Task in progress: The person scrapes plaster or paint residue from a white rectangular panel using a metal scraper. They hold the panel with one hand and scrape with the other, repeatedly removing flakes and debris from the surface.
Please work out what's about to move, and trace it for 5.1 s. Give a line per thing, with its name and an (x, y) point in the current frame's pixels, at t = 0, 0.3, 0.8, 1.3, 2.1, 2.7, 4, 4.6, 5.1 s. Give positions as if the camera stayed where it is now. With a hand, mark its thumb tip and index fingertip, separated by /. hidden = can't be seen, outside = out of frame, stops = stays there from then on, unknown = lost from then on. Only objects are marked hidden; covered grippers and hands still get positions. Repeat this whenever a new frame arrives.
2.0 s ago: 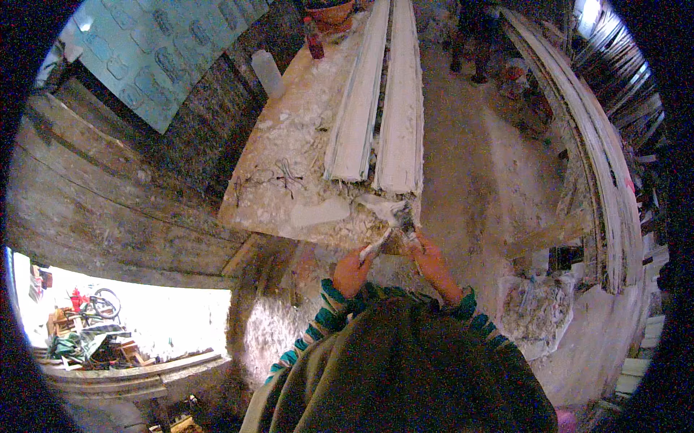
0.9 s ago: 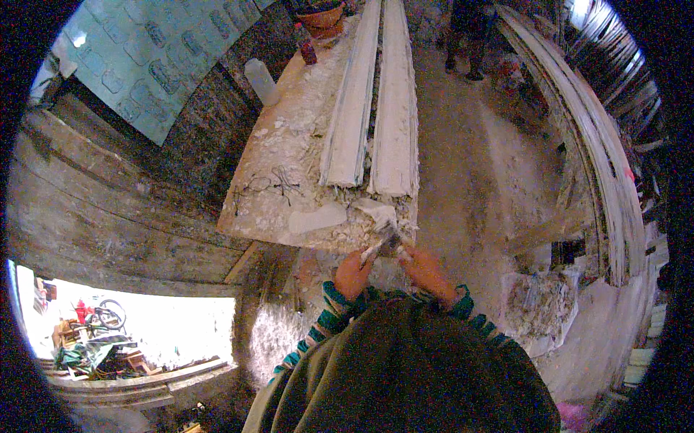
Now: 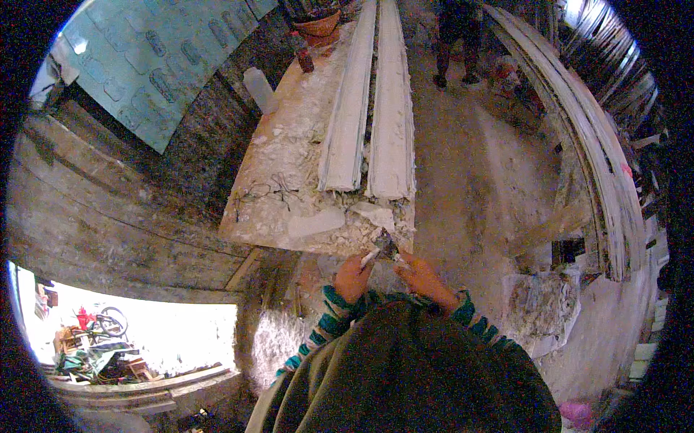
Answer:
metal putty knife with wide dark blade: (390, 249) (389, 249) (396, 237) (395, 238) (403, 238) (399, 239) (390, 244) (385, 246) (385, 249)
right hand: (397, 268)/(401, 250) (395, 269)/(399, 247) (401, 261)/(402, 235) (400, 260)/(402, 235) (405, 261)/(412, 241) (401, 255)/(407, 231) (400, 270)/(401, 242) (396, 275)/(386, 251) (397, 275)/(385, 250)

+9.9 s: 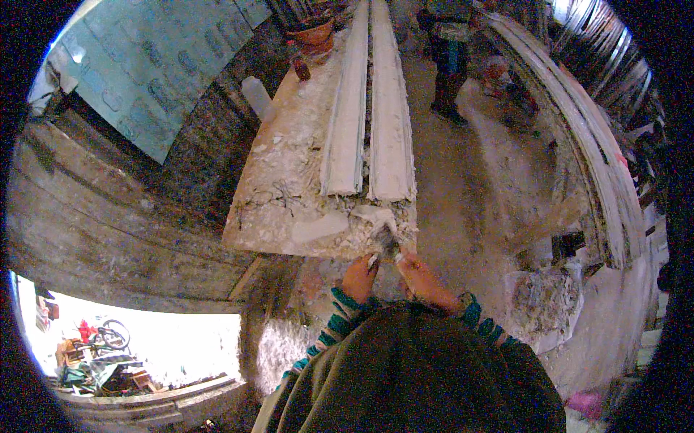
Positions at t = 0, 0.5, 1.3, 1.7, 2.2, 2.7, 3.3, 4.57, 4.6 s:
narrow metal scraper with white plaster-coated handle: (374, 259) (377, 256) (370, 263) (377, 255) (376, 257) (374, 258) (378, 253) (367, 279) (365, 283)
metal putty knife with wide dark blade: (390, 244) (395, 243) (388, 261) (394, 250) (392, 256) (392, 253) (421, 230) (395, 263) (399, 262)
left hand: (379, 266)/(374, 257) (376, 263)/(372, 255) (373, 268)/(369, 259) (381, 263)/(378, 252) (378, 265)/(375, 255) (378, 264)/(374, 256) (377, 259)/(369, 256) (366, 243)/(369, 247) (367, 243)/(370, 247)
right hand: (399, 266)/(398, 253) (404, 263)/(403, 253) (398, 276)/(394, 261) (400, 270)/(399, 253) (400, 274)/(398, 257) (399, 271)/(396, 254) (422, 247)/(424, 236) (406, 281)/(410, 262) (408, 281)/(411, 263)

